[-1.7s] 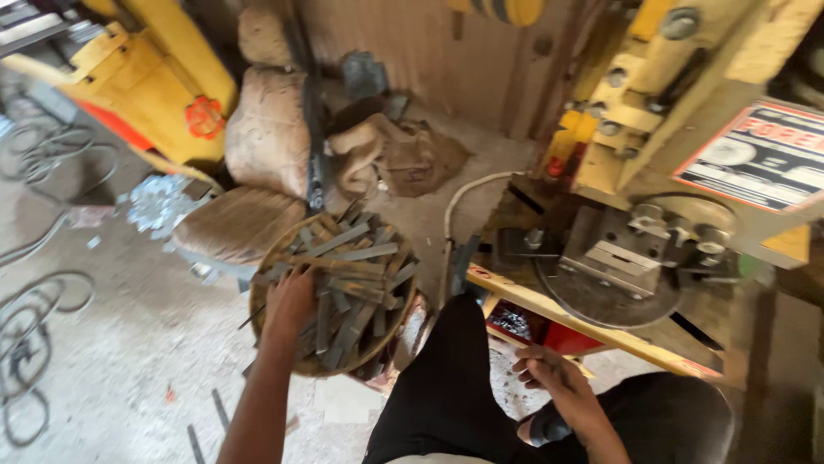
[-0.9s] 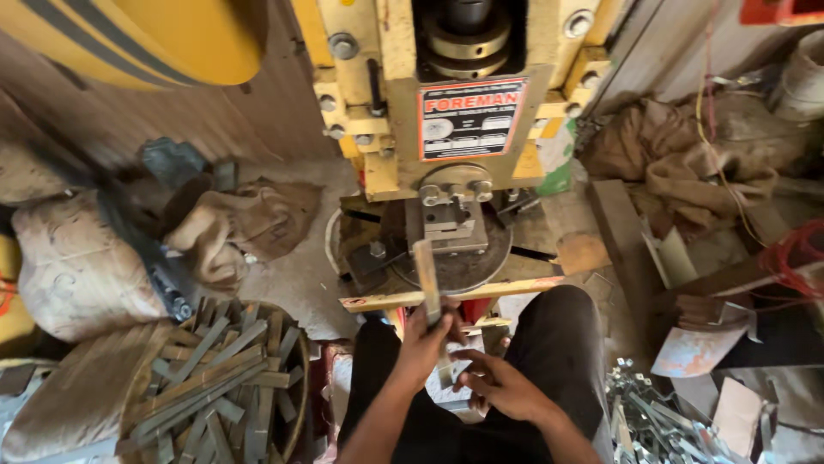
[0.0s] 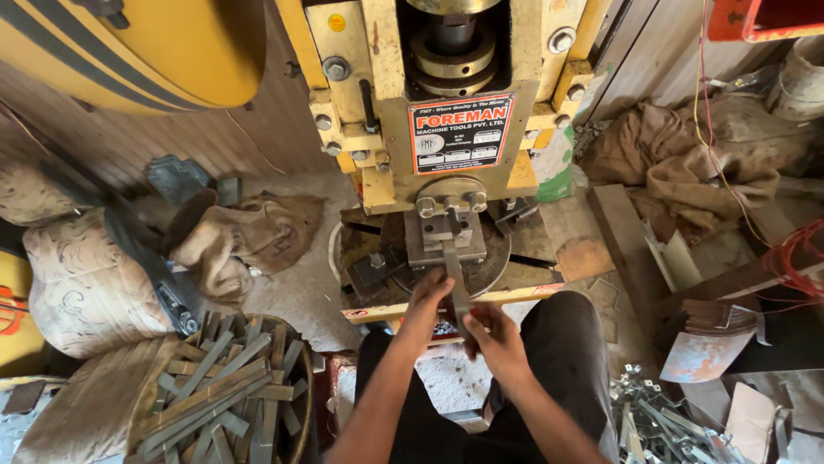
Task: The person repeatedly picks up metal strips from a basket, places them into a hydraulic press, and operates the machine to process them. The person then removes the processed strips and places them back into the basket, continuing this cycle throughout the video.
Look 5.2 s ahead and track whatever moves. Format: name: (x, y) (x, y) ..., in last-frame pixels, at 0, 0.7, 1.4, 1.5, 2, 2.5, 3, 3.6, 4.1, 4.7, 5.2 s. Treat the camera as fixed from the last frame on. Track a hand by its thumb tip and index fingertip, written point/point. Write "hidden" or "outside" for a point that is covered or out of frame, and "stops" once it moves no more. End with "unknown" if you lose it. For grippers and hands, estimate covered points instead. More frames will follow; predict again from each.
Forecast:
grey metal strip: (458, 294) (455, 284) (454, 285) (454, 281) (447, 252) (448, 249) (446, 248) (414, 401) hidden hidden hidden
brownish metal strip: hidden hidden hidden hidden hidden hidden hidden hidden hidden (215, 410) (453, 315)
left hand: (449, 282)/(455, 272) (450, 261)/(451, 257) (449, 258)/(447, 254) (448, 259)/(448, 255) (441, 255)/(447, 251) (445, 250)/(450, 254) (444, 247)/(448, 250) (429, 403)/(431, 387) (202, 431)/(198, 396) (233, 405)/(230, 378) (457, 319)/(454, 313)
right hand: (466, 317)/(465, 313) (461, 305)/(462, 278) (460, 301)/(462, 276) (461, 307)/(461, 281) (452, 255)/(456, 250) (453, 252)/(457, 249) (456, 244)/(454, 248) (480, 430)/(468, 421) (448, 371)/(441, 370) (467, 375)/(456, 368) (474, 378)/(474, 353)

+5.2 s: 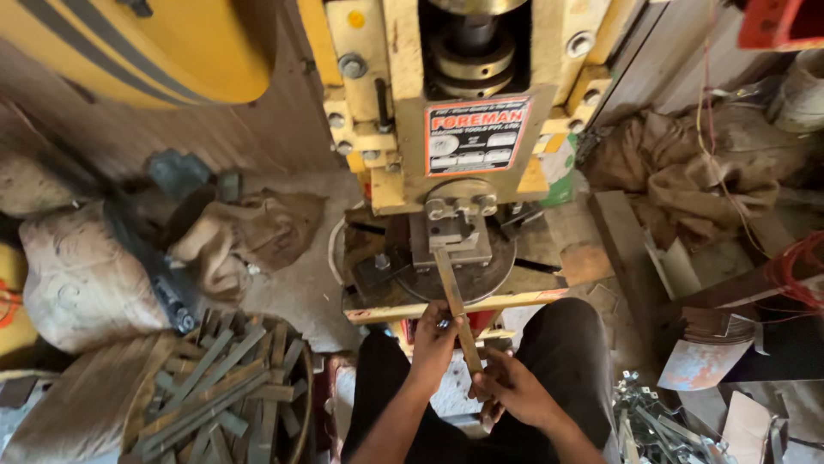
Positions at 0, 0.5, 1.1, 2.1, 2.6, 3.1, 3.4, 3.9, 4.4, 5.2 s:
brownish metal strip: (457, 312) (459, 308) (458, 287) (458, 285) (459, 283) (452, 250) (451, 249) (450, 249) (451, 263) hidden
left hand: (462, 316)/(459, 310) (468, 312)/(467, 301) (458, 272)/(459, 265) (455, 252)/(460, 248) (456, 253)/(458, 252) (445, 246)/(453, 252) (445, 245)/(453, 254) (445, 242)/(454, 251) (439, 251)/(447, 253) (216, 420)/(201, 415)
right hand: (477, 375)/(476, 350) (468, 375)/(469, 349) (467, 317)/(470, 291) (464, 294)/(466, 269) (461, 303)/(471, 280) (454, 251)/(462, 250) (453, 250)/(459, 250) (454, 249)/(460, 249) (461, 264)/(455, 274) (461, 351)/(454, 355)

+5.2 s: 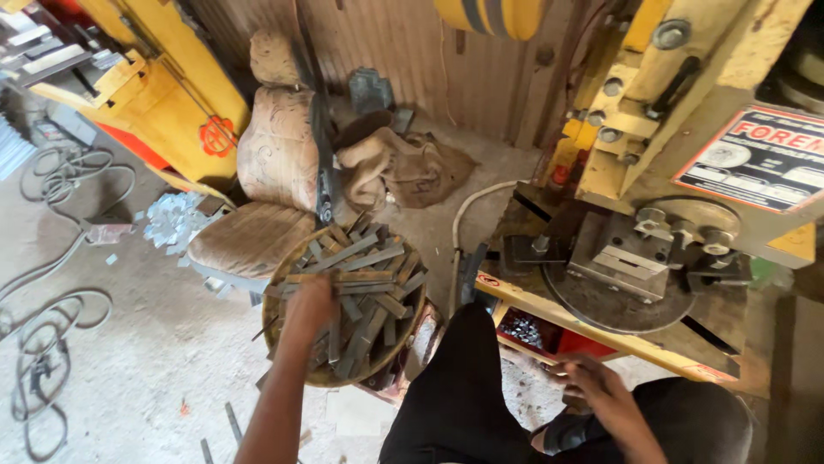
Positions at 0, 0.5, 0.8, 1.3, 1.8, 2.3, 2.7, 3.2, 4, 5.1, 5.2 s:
rusty metal strip: (340, 276) (317, 286) (350, 286) (612, 320) (616, 339) (612, 312) (613, 304) (613, 301) (614, 299) (617, 269) (617, 269)
left hand: (342, 298)/(332, 287) (324, 289)/(317, 276) (363, 293)/(361, 293) (611, 339)/(603, 338) (619, 358)/(612, 355) (610, 303)/(610, 293) (618, 284)/(619, 277) (617, 279)/(620, 277) (618, 275)/(616, 277) (612, 263)/(615, 272) (612, 263)/(615, 272)
right hand: (572, 364)/(559, 363) (572, 381)/(559, 374) (568, 385)/(557, 376) (594, 389)/(578, 387) (603, 405)/(588, 414) (604, 354)/(625, 319) (612, 332)/(625, 304) (612, 328)/(623, 300) (613, 326)/(626, 306) (619, 269)/(622, 275) (620, 268)/(624, 273)

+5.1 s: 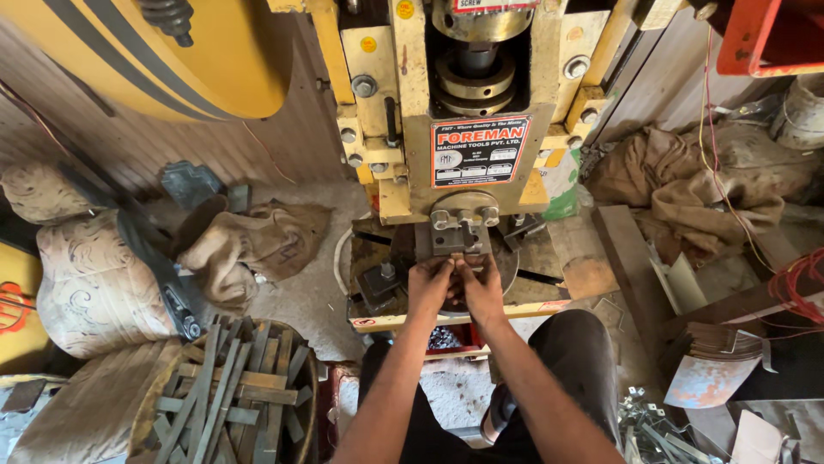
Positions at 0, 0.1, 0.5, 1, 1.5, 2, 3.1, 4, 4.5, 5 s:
rusty metal strip: (458, 263) (458, 263) (455, 261) (467, 287) (360, 453) hidden hidden hidden hidden hidden
grey metal strip: hidden hidden hidden hidden hidden (189, 431) (479, 326) (469, 296) (472, 293) (458, 283)
left hand: (452, 260)/(459, 266) (452, 260)/(459, 266) (453, 260)/(461, 264) (468, 268)/(471, 267) outside (218, 433)/(204, 429) (482, 336)/(481, 336) (464, 268)/(465, 271) (470, 259)/(466, 260) (458, 272)/(461, 272)
right hand: (460, 262)/(467, 264) (461, 261)/(467, 263) (461, 262)/(466, 260) (476, 294)/(478, 284) (513, 378)/(501, 380) (473, 371)/(464, 373) (503, 382)/(504, 388) (480, 318)/(478, 291) (484, 312)/(482, 287) (467, 293)/(467, 279)

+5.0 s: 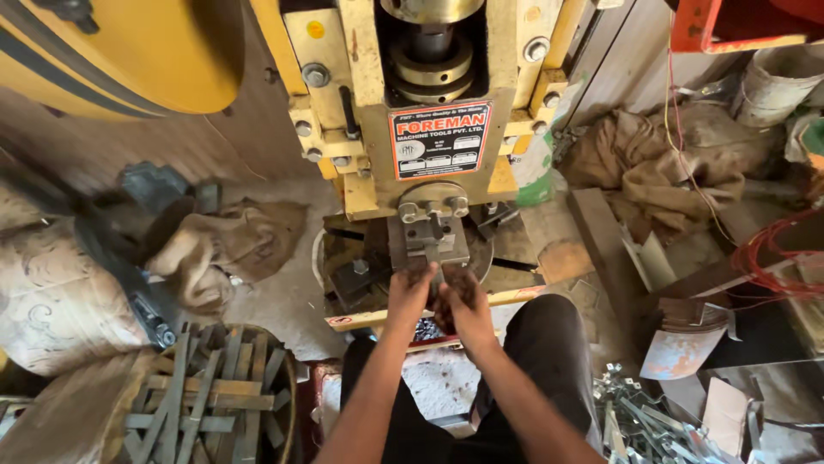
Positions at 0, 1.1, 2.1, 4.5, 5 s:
grey metal strip: (435, 277) (441, 266) (438, 353) hidden hidden
grey metal strip: (198, 406) (198, 406) (198, 406) (447, 306) (447, 313)
left hand: (435, 266)/(438, 266) (437, 258)/(440, 266) (441, 322)/(452, 323) (473, 312)/(466, 294) (451, 315)/(449, 301)
right hand: (444, 288)/(444, 274) (447, 260)/(448, 260) (463, 386)/(460, 393) (410, 327)/(413, 305) (460, 351)/(469, 325)

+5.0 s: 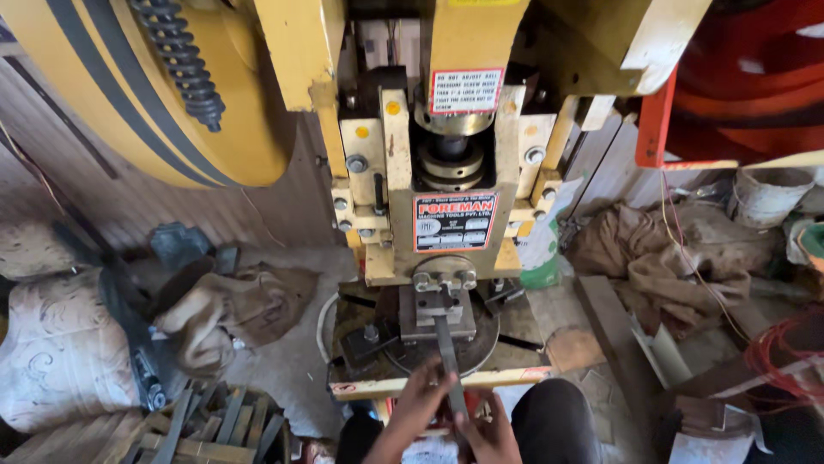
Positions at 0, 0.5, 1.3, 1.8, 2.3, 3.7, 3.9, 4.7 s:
grey metal strip: (451, 367) (446, 358) (447, 356) (445, 353) (443, 329) (426, 451) outside hidden
left hand: (452, 376)/(450, 363) (441, 345)/(441, 338) (443, 343)/(442, 336) (439, 339)/(440, 339) (439, 331)/(445, 335) (457, 414)/(460, 413) outside outside/(217, 463)
right hand: (460, 416)/(469, 390) (452, 390)/(458, 365) (456, 386)/(458, 361) (452, 369)/(454, 351) (448, 331)/(451, 330) outside (490, 451)/(481, 451) (466, 436)/(458, 440)

